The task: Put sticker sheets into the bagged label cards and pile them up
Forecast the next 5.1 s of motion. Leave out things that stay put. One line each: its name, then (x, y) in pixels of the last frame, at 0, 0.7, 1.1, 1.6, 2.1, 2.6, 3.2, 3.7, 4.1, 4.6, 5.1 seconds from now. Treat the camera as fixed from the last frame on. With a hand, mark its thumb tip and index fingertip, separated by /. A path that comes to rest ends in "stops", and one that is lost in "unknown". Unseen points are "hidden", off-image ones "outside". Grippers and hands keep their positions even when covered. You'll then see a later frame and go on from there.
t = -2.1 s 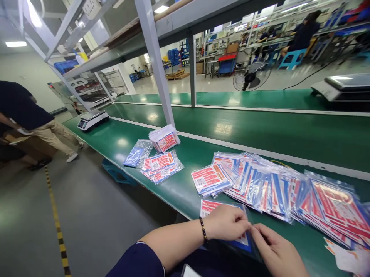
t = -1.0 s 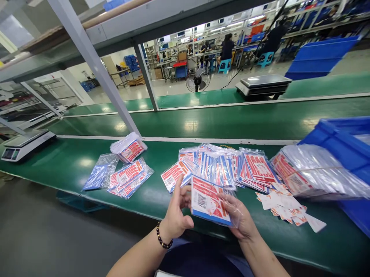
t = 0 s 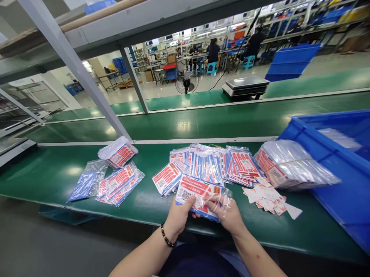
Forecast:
clear bag with red and blue label cards: (200, 198) (199, 199) (200, 198) (190, 190) (199, 208) (181, 209) (173, 207) (172, 210) (156, 213) (114, 182) (121, 178)
left hand: (195, 196)/(197, 199) (193, 197)/(191, 194) (193, 196)/(195, 202) (185, 193)/(189, 195) (190, 203)/(184, 185) (188, 195)/(188, 200) (179, 196)/(181, 198) (183, 201)/(183, 202) (177, 199)/(178, 199) (116, 173)/(122, 171) (129, 177)/(128, 169)
right hand: (205, 202)/(204, 200) (202, 210)/(206, 203) (210, 200)/(211, 203) (221, 196)/(219, 191) (214, 197)/(216, 201) (205, 203)/(205, 198) (204, 203)/(203, 195) (199, 203)/(199, 199) unknown

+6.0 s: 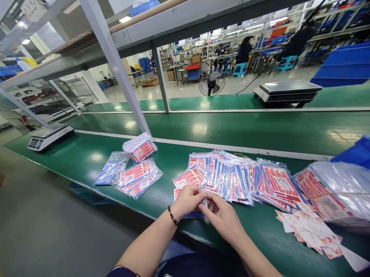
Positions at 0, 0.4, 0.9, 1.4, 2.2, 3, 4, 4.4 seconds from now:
clear bag with red and blue label cards: (191, 202) (201, 206) (213, 208) (228, 215) (227, 208) (229, 211) (224, 210) (224, 206)
left hand: (206, 196)/(202, 199) (212, 204)/(208, 210) (241, 242)/(235, 242) (218, 217)/(219, 224) (215, 204)/(211, 211) (217, 206)/(214, 213) (216, 204)/(216, 225) (213, 204)/(216, 210)
right hand: (202, 204)/(202, 199) (223, 206)/(225, 212) (220, 219)/(214, 209) (239, 224)/(229, 212) (236, 224)/(231, 215) (244, 211)/(236, 204) (227, 223)/(224, 207) (237, 215)/(237, 212)

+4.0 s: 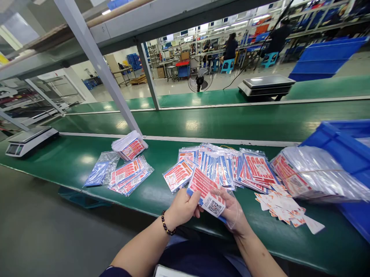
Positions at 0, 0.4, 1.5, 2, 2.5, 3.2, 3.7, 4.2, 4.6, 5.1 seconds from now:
clear bag with red and blue label cards: (208, 195) (208, 192) (216, 203) (207, 207) (206, 210) (132, 168) (131, 172) stops
clear bag with red and blue label cards: (177, 176) (177, 176) (177, 176) (177, 176) (177, 176) (177, 176) (180, 178) (188, 198) (197, 203) (201, 203)
left hand: (200, 191)/(201, 209) (198, 191)/(203, 196) (198, 195)/(196, 183) (198, 197)/(196, 200) (205, 209)/(203, 210) (137, 157)/(139, 156) (177, 179)/(178, 179) (203, 194)/(200, 199) (206, 201)/(202, 209) (225, 230)/(221, 230)
right hand: (211, 206)/(209, 193) (220, 199)/(220, 196) (221, 198)/(223, 202) (218, 204)/(217, 204) (211, 209)/(211, 213) (196, 170)/(197, 168) (191, 175)/(189, 172) (198, 202)/(201, 200) (215, 197)/(221, 207) (213, 208)/(208, 201)

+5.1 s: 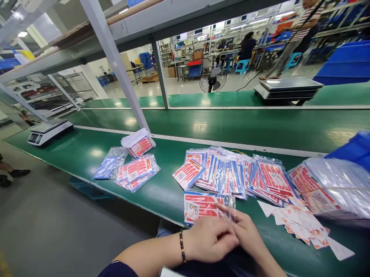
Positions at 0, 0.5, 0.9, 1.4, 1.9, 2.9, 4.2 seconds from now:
clear bag with red and blue label cards: (208, 209) (226, 208) (227, 210) (218, 202) (212, 199) (201, 189) (217, 222)
small white triangular sticker sheet: (267, 209) (267, 209) (267, 209) (267, 209) (267, 209) (236, 204) hidden
left hand: (235, 242)/(230, 242) (215, 225)/(219, 216) (212, 210)/(203, 172) (214, 203)/(212, 205) (207, 197)/(208, 198) (202, 189)/(200, 186) (214, 203)/(212, 207)
right hand: (221, 216)/(215, 208) (236, 217)/(230, 209) (230, 223)/(221, 210) (226, 211)/(224, 196) (234, 204)/(233, 194) (246, 206)/(245, 215) (240, 215)/(237, 201)

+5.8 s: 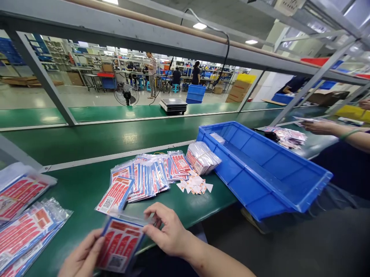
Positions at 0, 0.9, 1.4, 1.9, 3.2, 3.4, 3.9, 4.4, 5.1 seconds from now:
clear bag with red and blue label cards: (120, 245) (13, 236) (6, 237) stops
clear bag with red and blue label cards: (114, 195) (113, 193) (86, 231) (102, 240) (123, 214) (130, 207) (134, 201) (135, 199) (139, 210)
right hand: (149, 226)/(147, 217) (126, 173)/(129, 172) (108, 214)/(107, 202) (117, 214)/(126, 217) (133, 210)/(130, 206) (139, 208)/(133, 198) (142, 200)/(145, 202) (179, 174)/(182, 173) (152, 196)/(153, 198)

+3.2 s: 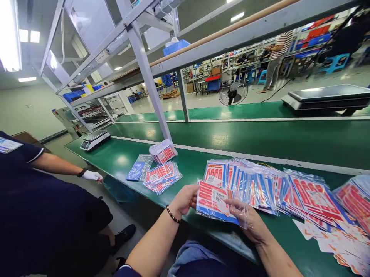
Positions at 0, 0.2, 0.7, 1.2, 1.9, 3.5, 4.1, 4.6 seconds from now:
clear bag with red and blue label cards: (219, 203) (226, 202) (228, 200) (227, 199) (234, 211) (230, 206) (171, 168) (166, 171)
left hand: (198, 185)/(210, 194) (220, 198)/(221, 197) (227, 199)/(227, 193) (221, 196)/(222, 195) (222, 193)/(220, 194) (231, 198)/(229, 195) (168, 160)/(170, 158) (215, 187)/(215, 183)
right hand: (227, 207)/(223, 201) (235, 209)/(228, 197) (238, 205)/(238, 209) (310, 214)/(316, 216) (252, 209)/(253, 213) unknown

